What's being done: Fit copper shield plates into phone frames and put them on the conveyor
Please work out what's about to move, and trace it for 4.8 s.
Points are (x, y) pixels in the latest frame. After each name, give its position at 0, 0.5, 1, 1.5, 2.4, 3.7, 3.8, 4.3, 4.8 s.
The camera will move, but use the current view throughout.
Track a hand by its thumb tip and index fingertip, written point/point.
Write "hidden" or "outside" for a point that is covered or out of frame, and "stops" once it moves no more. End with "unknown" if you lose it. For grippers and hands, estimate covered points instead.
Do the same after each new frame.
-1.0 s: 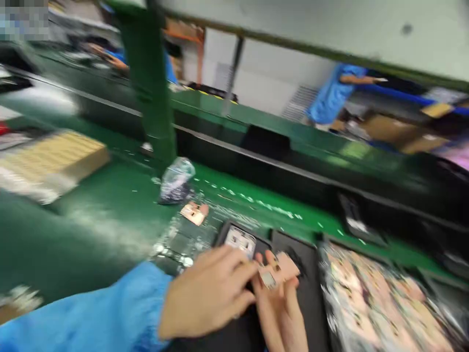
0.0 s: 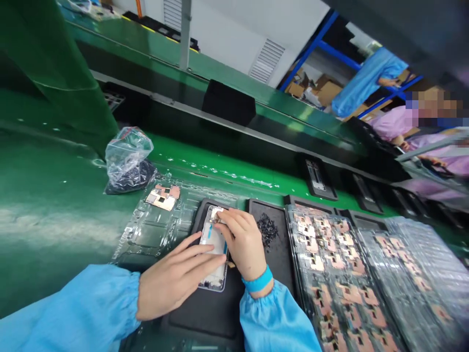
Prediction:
copper shield plate: (219, 216) (216, 215) (214, 214) (213, 213) (218, 206) (219, 218) (219, 218) (215, 226) (218, 234)
silver phone frame: (215, 249) (215, 249) (215, 249) (215, 249) (215, 249) (213, 244) (213, 244) (215, 261) (217, 271)
left hand: (200, 271)/(226, 259) (202, 271)/(223, 257) (199, 271)/(224, 259) (201, 267)/(222, 249) (207, 258)/(212, 220) (200, 255)/(201, 236) (200, 254)/(202, 236) (196, 261)/(206, 247) (191, 249)/(192, 229)
right hand: (217, 220)/(215, 213) (215, 221)/(211, 213) (215, 218)/(209, 211) (213, 219)/(209, 216) (216, 220)/(209, 201) (229, 251)/(228, 236) (228, 251)/(226, 237) (233, 246)/(230, 241) (229, 240)/(233, 255)

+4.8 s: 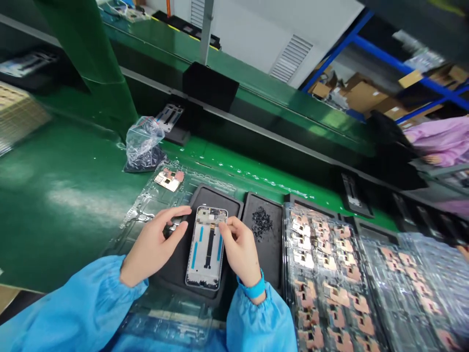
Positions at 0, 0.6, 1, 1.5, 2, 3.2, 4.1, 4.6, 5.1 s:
copper shield plate: (212, 216) (203, 230) (211, 177) (244, 137) (213, 218) (259, 148) hidden hidden hidden
silver phone frame: (207, 246) (197, 262) (197, 207) (242, 155) (200, 248) (253, 155) (265, 160) stops
black foam tray: (199, 246) (199, 246) (199, 246) (199, 246) (199, 246) (252, 162) (263, 163) stops
copper shield plate: (168, 181) (168, 181) (168, 181) (168, 181) (168, 181) (168, 181) (168, 181) (168, 180) (237, 228)
silver phone frame: (170, 115) (170, 115) (170, 115) (170, 115) (170, 115) (196, 127) (190, 238) stops
black foam tray: (178, 120) (178, 120) (178, 120) (178, 120) (178, 120) (200, 134) (196, 250) stops
left hand: (186, 223)/(190, 208) (195, 230)/(185, 244) (209, 173)/(195, 185) (241, 140)/(238, 145) (211, 218)/(198, 223) (194, 149)/(189, 153) (190, 311)/(184, 307) (162, 180)/(170, 178) (226, 237)/(231, 222)
right hand: (220, 222)/(223, 236) (211, 231)/(212, 245) (220, 226)/(217, 226) (232, 226)/(228, 230) (232, 230)/(236, 236) (269, 153)/(273, 154) (233, 223)/(236, 211) (235, 223)/(238, 212) (234, 238)/(240, 225)

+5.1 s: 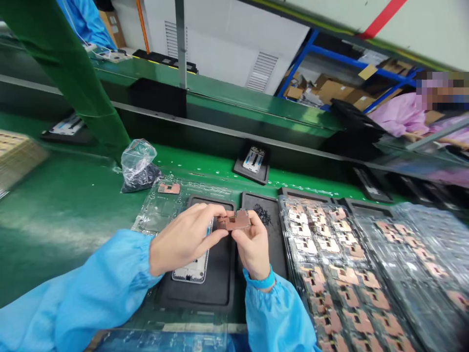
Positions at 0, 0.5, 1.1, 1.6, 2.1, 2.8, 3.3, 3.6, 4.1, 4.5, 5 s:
copper shield plate: (233, 221) (246, 212) (204, 204) (197, 215) (198, 214) (200, 213) (202, 215) (202, 215) (212, 162) (218, 126) (216, 135)
silver phone frame: (193, 256) (193, 256) (193, 256) (193, 256) (193, 256) (193, 256) (193, 256) (193, 256) (209, 191) (221, 141) (221, 144)
black foam tray: (202, 259) (202, 259) (202, 259) (202, 259) (202, 259) (202, 259) (202, 259) (202, 252) (218, 194) (230, 145) (227, 146)
left hand: (224, 230)/(227, 216) (196, 227)/(200, 214) (179, 257)/(200, 250) (179, 259)/(204, 257) (180, 259)/(204, 256) (172, 259)/(200, 239) (176, 291)/(185, 247) (171, 296)/(177, 273) unknown
right hand: (231, 229)/(236, 218) (250, 216)/(246, 203) (208, 210)/(205, 201) (199, 220)/(193, 213) (198, 218)/(192, 213) (218, 217)/(201, 209) (231, 216)/(225, 212) (232, 216)/(235, 209) (268, 220)/(264, 214) (270, 245)/(268, 243) (267, 246)/(265, 243)

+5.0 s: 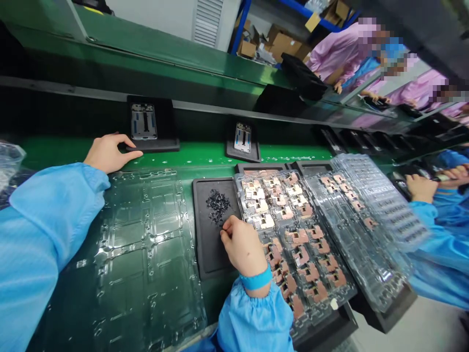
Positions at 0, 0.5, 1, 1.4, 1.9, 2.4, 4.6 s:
silver phone frame: (144, 121) (152, 136) stops
black foam tray: (152, 124) (163, 140) stops
copper shield plate: (73, 201) (73, 201) (73, 201) (73, 201) (83, 197) (111, 213) (224, 246)
silver phone frame: outside outside outside outside outside outside (38, 126)
black foam tray: outside outside outside outside outside outside (65, 130)
left hand: (139, 146)/(133, 145) (134, 178)/(132, 173) (143, 179)/(140, 171) (194, 197)/(198, 190) (78, 204)/(75, 193) (106, 228)/(112, 215) (103, 159)/(96, 148)
right hand: (225, 232)/(223, 230) (238, 220)/(238, 222) outside/(190, 351) (213, 314)/(205, 316) (205, 311)/(201, 309) (191, 297)/(193, 280) (232, 253)/(229, 234)

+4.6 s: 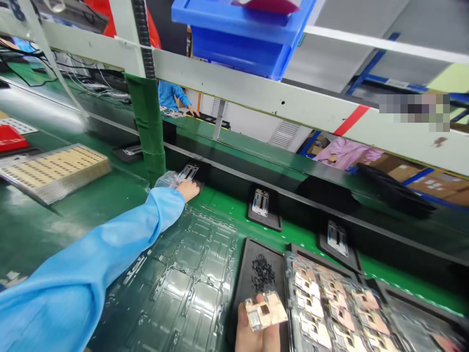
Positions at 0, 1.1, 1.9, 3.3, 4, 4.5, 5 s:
copper shield plate: (265, 311) (228, 270) (166, 260) (167, 258) (169, 258) (171, 258) (173, 263)
silver phone frame: (188, 173) (167, 305) stops
black foam tray: (193, 177) (181, 312) stops
left hand: (201, 198)/(201, 191) (162, 284)/(169, 268) (146, 344)/(162, 338) (146, 345)/(166, 337) (147, 321)/(166, 330) unknown
right hand: (273, 324)/(272, 303) (241, 279)/(244, 261) (168, 271)/(163, 262) (164, 265)/(163, 260) (163, 263)/(164, 259) (164, 264)/(165, 258) (203, 263)/(199, 255)

